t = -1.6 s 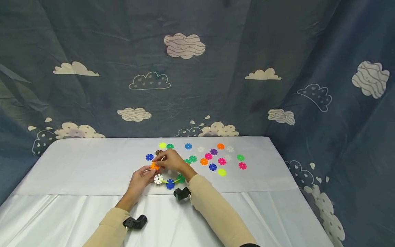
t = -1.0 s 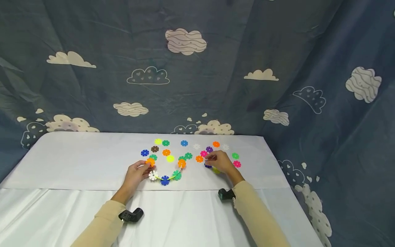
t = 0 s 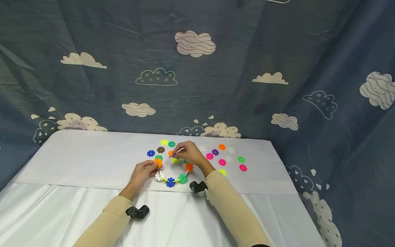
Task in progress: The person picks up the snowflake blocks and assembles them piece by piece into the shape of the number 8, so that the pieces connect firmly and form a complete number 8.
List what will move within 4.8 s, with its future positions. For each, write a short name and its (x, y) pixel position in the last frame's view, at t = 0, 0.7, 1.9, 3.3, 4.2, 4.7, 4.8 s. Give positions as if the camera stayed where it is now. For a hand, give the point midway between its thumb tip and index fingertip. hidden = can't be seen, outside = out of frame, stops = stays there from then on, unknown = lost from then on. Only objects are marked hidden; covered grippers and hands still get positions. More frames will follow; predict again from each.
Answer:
dark blue snowflake block: (173, 155) (165, 156) (161, 161) (159, 166) stops
neon yellow snowflake block: (223, 172) (223, 172) (223, 172) (217, 169) (165, 158) (162, 159) (161, 160)
right hand: (180, 155) (170, 156) (167, 160) (221, 167) (171, 155) (167, 156) (166, 156)

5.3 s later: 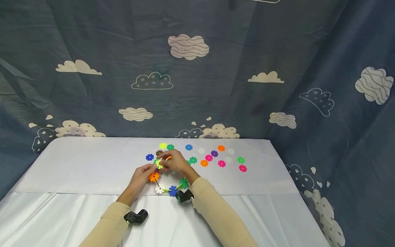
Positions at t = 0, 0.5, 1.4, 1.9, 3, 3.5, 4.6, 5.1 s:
dark blue snowflake block: (157, 171) (155, 173) (156, 174) (156, 174) (153, 177) stops
neon yellow snowflake block: (159, 164) (158, 167) (158, 167) (159, 168) (155, 170) (154, 171) stops
orange snowflake block: (204, 163) (204, 163) (197, 162) (166, 164) (161, 166) (158, 168) stops
neon yellow snowflake block: (175, 163) (175, 163) (175, 163) hidden hidden (175, 163) (164, 162) (162, 163)
right hand: (165, 160) (202, 158) (202, 161) (173, 163) (169, 163) (180, 162) (170, 159) (168, 160)

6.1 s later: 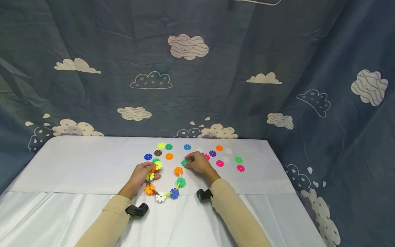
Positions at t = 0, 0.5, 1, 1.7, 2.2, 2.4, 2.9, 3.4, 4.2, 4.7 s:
green snowflake block: (185, 163) (181, 160) (166, 164) (163, 164) stops
green snowflake block: (192, 160) (192, 160) (192, 160) (192, 160) (192, 160) (191, 160) (187, 162) (172, 164) (167, 164) (167, 164)
right hand: (190, 162) (187, 160) (174, 164) (172, 164) (174, 160) (189, 156) (193, 159) (178, 159) (175, 161) (175, 160)

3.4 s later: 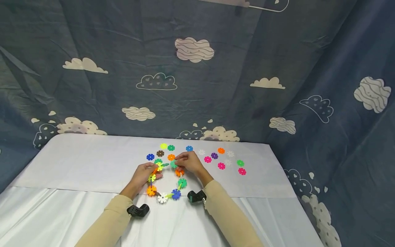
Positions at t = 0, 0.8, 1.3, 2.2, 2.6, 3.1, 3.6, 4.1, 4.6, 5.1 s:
green snowflake block: (165, 165) (164, 166) (164, 166) (161, 167) stops
green snowflake block: (174, 165) (170, 164) (169, 164) (166, 164) (164, 165) stops
pink snowflake block: (208, 159) (208, 159) (208, 159) (208, 159) (208, 159) (208, 159) (177, 161) (170, 164) stops
right hand: (181, 160) (177, 162) (177, 161) (174, 161) (205, 155) (213, 159) (184, 162) (177, 165) stops

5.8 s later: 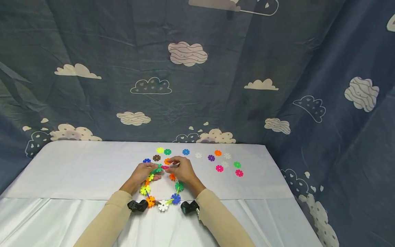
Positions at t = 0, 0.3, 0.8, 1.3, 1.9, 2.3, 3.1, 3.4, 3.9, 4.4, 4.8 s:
multicolored snowflake block assembly: (162, 188) (161, 188) (162, 186) (162, 187) (162, 187) (163, 188) (161, 187) (160, 185) (160, 185) (157, 182) (153, 182)
dark blue snowflake block: (148, 196) (148, 195) (149, 194) (149, 196) (150, 197) (150, 198) (146, 193) (145, 188) (144, 184) (142, 181) (137, 181)
neon yellow snowflake block: (146, 190) (145, 189) (146, 189) (146, 190) (147, 190) (147, 192) (144, 186) (146, 182) (145, 178) (143, 174) (139, 174)
orange snowflake block: (147, 183) (147, 182) (148, 182) (147, 183) (149, 184) (149, 185) (148, 180) (148, 178) (148, 174) (148, 169) (144, 169)
neon yellow snowflake block: (151, 177) (150, 176) (151, 177) (150, 178) (152, 178) (152, 179) (153, 176) (153, 174) (153, 169) (154, 165) (149, 164)
green snowflake block: (154, 172) (153, 171) (154, 172) (154, 172) (156, 173) (156, 175) hidden hidden hidden (160, 165) (155, 164)
left hand: (164, 165) (164, 165) (164, 165) (165, 165) (166, 166) (166, 167) (166, 169) (164, 167) (175, 172) (173, 167) (171, 166)
right hand: (174, 165) (179, 172) (178, 170) (176, 169) (176, 170) (177, 172) (177, 174) (179, 174) (180, 174) (178, 175) (174, 174)

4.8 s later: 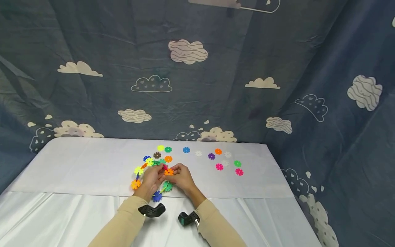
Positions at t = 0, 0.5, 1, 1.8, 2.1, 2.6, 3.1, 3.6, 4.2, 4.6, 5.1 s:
multicolored snowflake block assembly: (152, 179) (143, 174) (143, 171) (141, 171) (142, 170) (141, 170) (142, 170) (141, 171) (136, 171) stops
dark blue snowflake block: (138, 178) (128, 173) (128, 166) (127, 164) (128, 162) (128, 162) (128, 162) (127, 162) stops
neon yellow snowflake block: (139, 171) (129, 167) (130, 159) (130, 158) stops
orange snowflake block: (144, 166) (134, 161) (136, 155) stops
neon yellow snowflake block: (149, 161) (140, 157) (142, 152) stops
green snowflake block: (156, 162) (146, 157) (149, 153) (149, 155) stops
green snowflake block: (162, 163) (153, 156) (156, 155) (155, 157) (157, 157) (157, 158) stops
pink snowflake block: (166, 167) (156, 162) (159, 161) (158, 163) (159, 164) hidden hidden hidden hidden hidden hidden
orange snowflake block: (169, 158) (169, 158) (169, 159) (168, 155) (161, 149) (158, 151) (155, 151) stops
green snowflake block: hidden hidden hidden hidden hidden hidden hidden hidden hidden (156, 164) (160, 148)
left hand: (171, 163) (161, 157) (162, 156) (162, 157) (163, 157) (163, 158) (163, 158) stops
right hand: (174, 172) (177, 159) (175, 159) (174, 152) (168, 146) (162, 149) (160, 149) (160, 152) (163, 149) (163, 164) (167, 144)

